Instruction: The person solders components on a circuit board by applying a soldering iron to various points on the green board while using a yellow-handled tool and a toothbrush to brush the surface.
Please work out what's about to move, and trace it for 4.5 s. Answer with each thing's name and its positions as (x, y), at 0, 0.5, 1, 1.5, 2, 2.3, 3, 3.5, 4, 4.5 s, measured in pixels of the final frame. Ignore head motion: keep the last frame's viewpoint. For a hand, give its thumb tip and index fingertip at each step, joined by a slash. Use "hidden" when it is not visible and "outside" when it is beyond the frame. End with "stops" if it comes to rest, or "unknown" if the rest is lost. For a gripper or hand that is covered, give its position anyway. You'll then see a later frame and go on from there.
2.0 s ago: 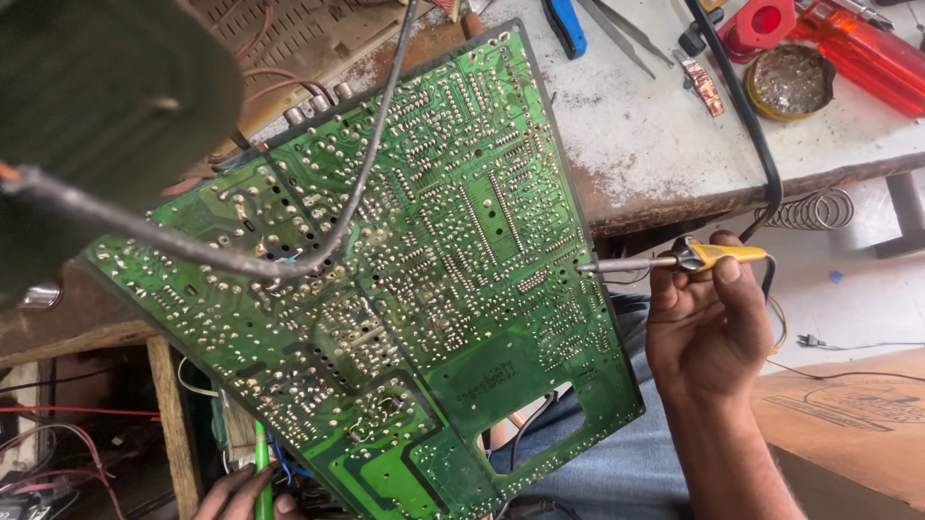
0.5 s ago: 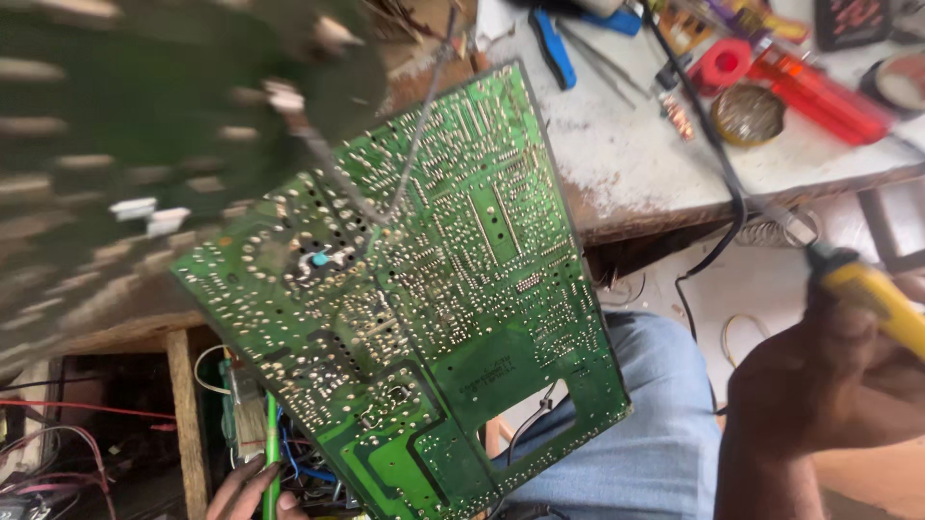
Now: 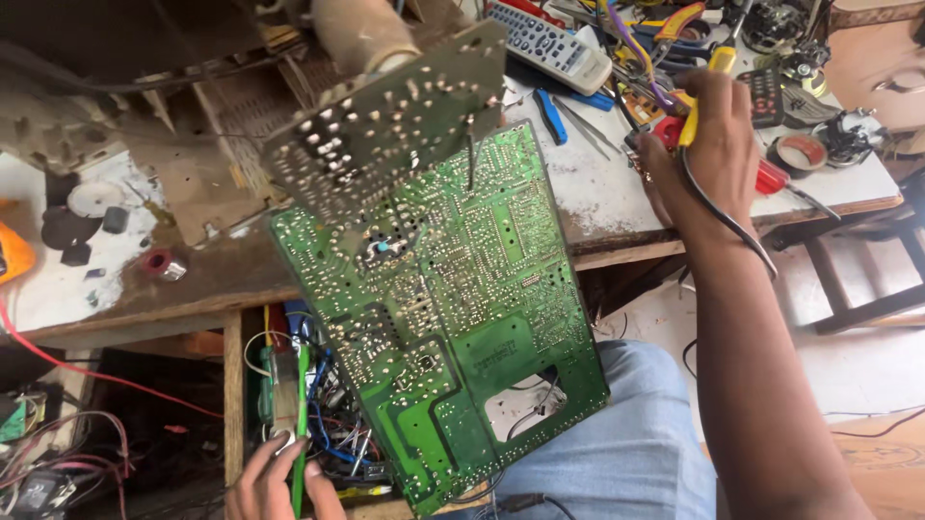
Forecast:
yellow-handled soldering iron: (718, 64) (809, 74) (663, 287) (714, 246) (676, 251) (676, 253) (661, 258) stops
red solder wire spool: (668, 133) (697, 130) (574, 400) (473, 321) (472, 324) (493, 326) (515, 307) (513, 307) (516, 307) (513, 324)
left hand: (309, 471)/(298, 449) (293, 471)/(274, 450) (545, 462)/(553, 385) (485, 341)/(451, 315) (491, 310)/(482, 300) (498, 315)/(498, 300) (518, 294)/(517, 280) (516, 293)/(517, 280) (517, 292)/(520, 281) (519, 298)/(512, 287)
right hand: (650, 142)/(690, 86) (726, 114)/(788, 73) (545, 428)/(644, 327) (724, 270)/(758, 231) (715, 263)/(726, 242) (711, 263)/(711, 249) (707, 261)/(686, 260) stops

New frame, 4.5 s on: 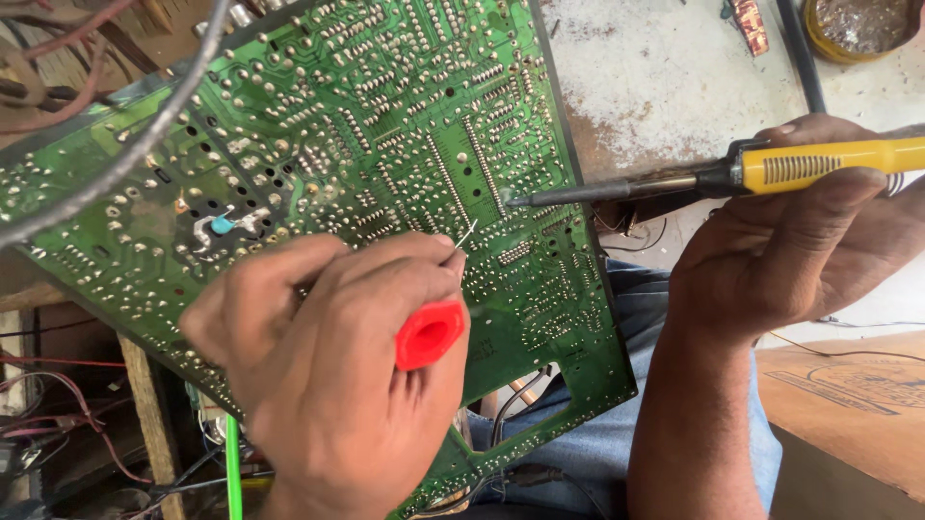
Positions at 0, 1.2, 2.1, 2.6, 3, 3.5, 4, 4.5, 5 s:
yellow-handled soldering iron: (767, 169) (751, 163) (750, 160) (750, 161) (765, 163) (823, 116) (804, 61) (900, 95) outside
red solder wire spool: (431, 332) (452, 291) (446, 285) (452, 281) (329, 391) outside outside outside outside
left hand: (465, 261)/(433, 257) (461, 238)/(459, 235) (453, 233)/(459, 229) (459, 229)/(463, 231) (372, 310)/(353, 321) outside outside outside (151, 440)/(96, 420)
right hand: (868, 187)/(810, 169) (851, 174)/(853, 131) (859, 177)/(817, 150) (859, 182)/(811, 156) (854, 177)/(805, 153) (866, 189)/(819, 159) (882, 164)/(832, 94) outside/(916, 113) outside

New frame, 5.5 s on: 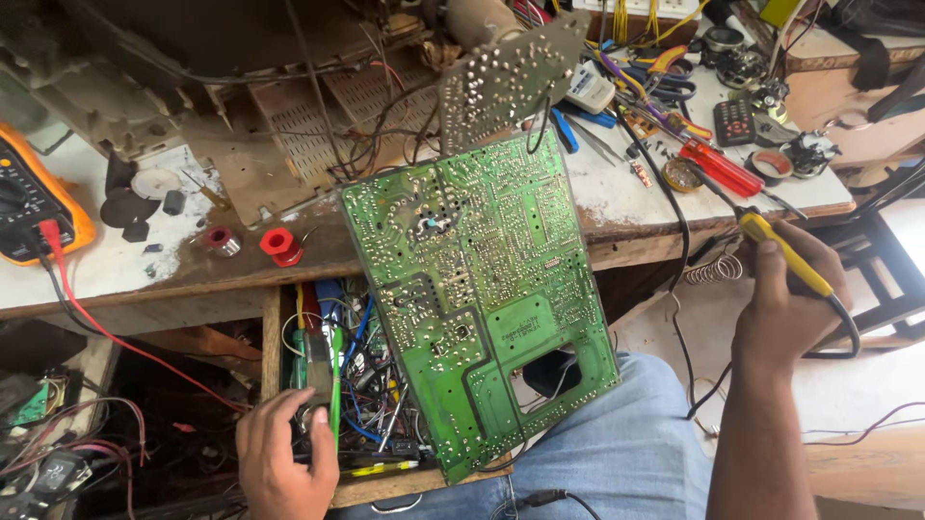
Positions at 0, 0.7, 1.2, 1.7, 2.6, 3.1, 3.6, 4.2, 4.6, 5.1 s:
yellow-handled soldering iron: (756, 227) (754, 201) (733, 91) (667, 163) (525, 315) (496, 313) (486, 313) stops
purple and yellow toothbrush: (633, 85) (633, 85) hidden hidden (283, 263) (315, 286) stops
left hand: (322, 414)/(305, 390) (315, 419)/(300, 397) (314, 423)/(302, 402) (315, 428)/(304, 414) (271, 269)/(279, 249) (307, 274)/(308, 256) (314, 277)/(311, 260) stops
right hand: (774, 240)/(783, 228) (750, 213)/(765, 206) (672, 146)/(701, 120) (774, 220)/(775, 210) (539, 362)/(538, 332) (522, 343)/(518, 316) (504, 340)/(502, 315) (501, 344)/(499, 329) stops

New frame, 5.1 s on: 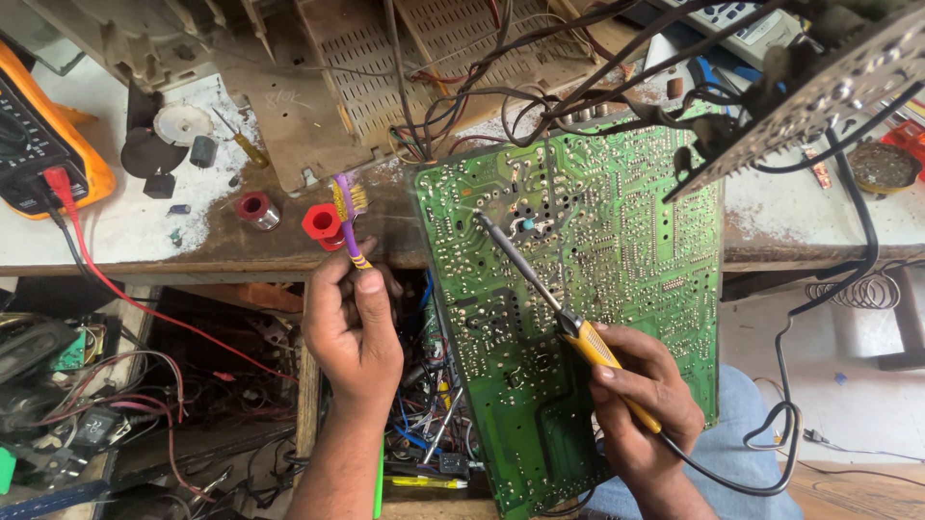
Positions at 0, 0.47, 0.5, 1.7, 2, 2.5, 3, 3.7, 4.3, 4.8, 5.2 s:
purple and yellow toothbrush: (360, 261) (364, 260) (364, 260) (371, 260) (377, 246) (253, 322) (319, 410) (336, 401) (334, 398) (343, 395) (355, 401)
left hand: (373, 275)/(366, 249) (377, 274)/(369, 249) (377, 273)/(370, 250) (379, 270)/(372, 260) (377, 255)/(355, 238) (255, 337)/(265, 309) (331, 428)/(309, 400) (345, 425)/(326, 395) (344, 425)/(324, 395) (348, 422)/(333, 391) (348, 419)/(338, 391)
right hand: (595, 380)/(598, 371) (585, 387)/(582, 383) (583, 388)/(581, 385) (582, 389)/(579, 384) (578, 391)/(572, 388) (612, 396)/(604, 391) (605, 394)/(610, 356) (590, 386)/(598, 356) (584, 384)/(590, 359) (575, 379)/(578, 361) (571, 383)/(571, 369)

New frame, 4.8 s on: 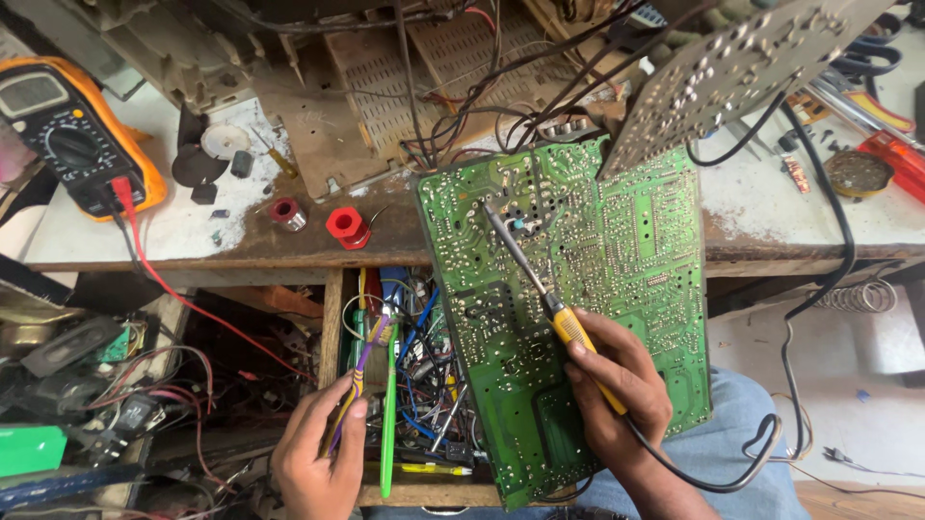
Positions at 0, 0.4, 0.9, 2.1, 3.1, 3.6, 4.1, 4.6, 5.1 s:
yellow-handled soldering iron: (568, 325) (565, 335) (573, 346) (577, 348) (580, 350) (590, 360) (580, 357) (620, 327) (592, 354)
purple and yellow toothbrush: (357, 380) (368, 386) (424, 226) (349, 329) (450, 223) (283, 359) (317, 361) (324, 363) (331, 361)
left hand: (361, 405)/(348, 377) (361, 402)/(352, 375) (397, 258)/(400, 219) (331, 362)/(321, 331) (422, 259)/(432, 225) (265, 400)/(250, 361) (300, 402)/(288, 368) (310, 396)/(298, 366) (317, 398)/(306, 368)
right hand: (570, 364)/(572, 344) (567, 368)/(565, 352) (574, 382)/(574, 364) (580, 388)/(576, 374) (582, 391)/(576, 378) (599, 400)/(590, 385) (588, 399)/(580, 384) (657, 377)/(629, 365) (616, 394)/(594, 377)

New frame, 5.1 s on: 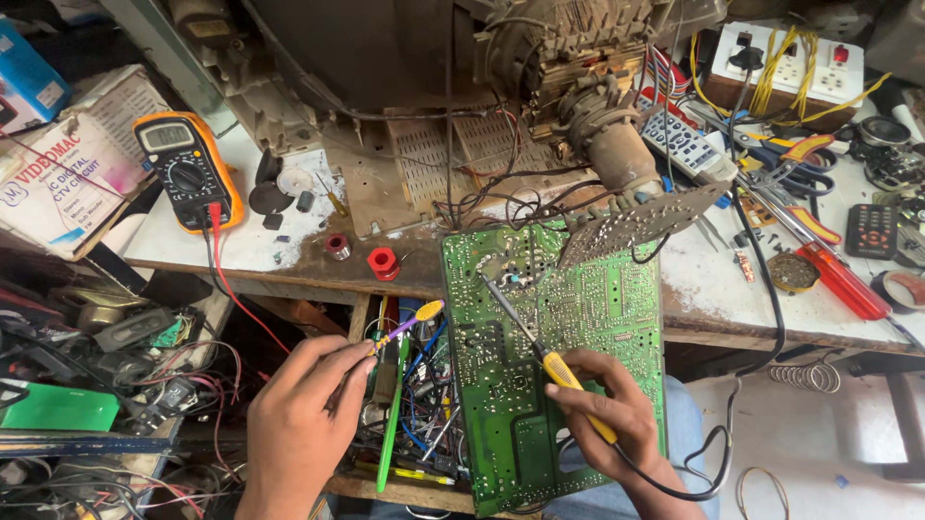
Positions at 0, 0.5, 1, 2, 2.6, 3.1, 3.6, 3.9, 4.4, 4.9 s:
yellow-handled soldering iron: (558, 370) (578, 357) (614, 361) (533, 387) (527, 389) (537, 396) (531, 391) stops
purple and yellow toothbrush: (380, 342) (424, 303) (372, 318) (362, 355) (419, 320) (363, 321) (334, 353) (352, 346) (359, 344) (362, 343)
left hand: (368, 365)/(364, 344) (413, 323)/(408, 305) (361, 342)/(364, 331) (349, 377)/(344, 357) (404, 339)/(400, 319) (351, 346)/(349, 337) (325, 371)/(318, 356) (341, 366)/(334, 349) (347, 367)/(341, 347) (348, 366)/(342, 346)
right hand: (573, 403)/(556, 384) (597, 399)/(574, 379) (618, 396)/(610, 383) (537, 419)/(526, 403) (532, 424)/(513, 402) (540, 429)/(524, 419) (540, 425)/(518, 410) (535, 424)/(515, 409) (526, 424)/(514, 404) (536, 419)/(519, 402)

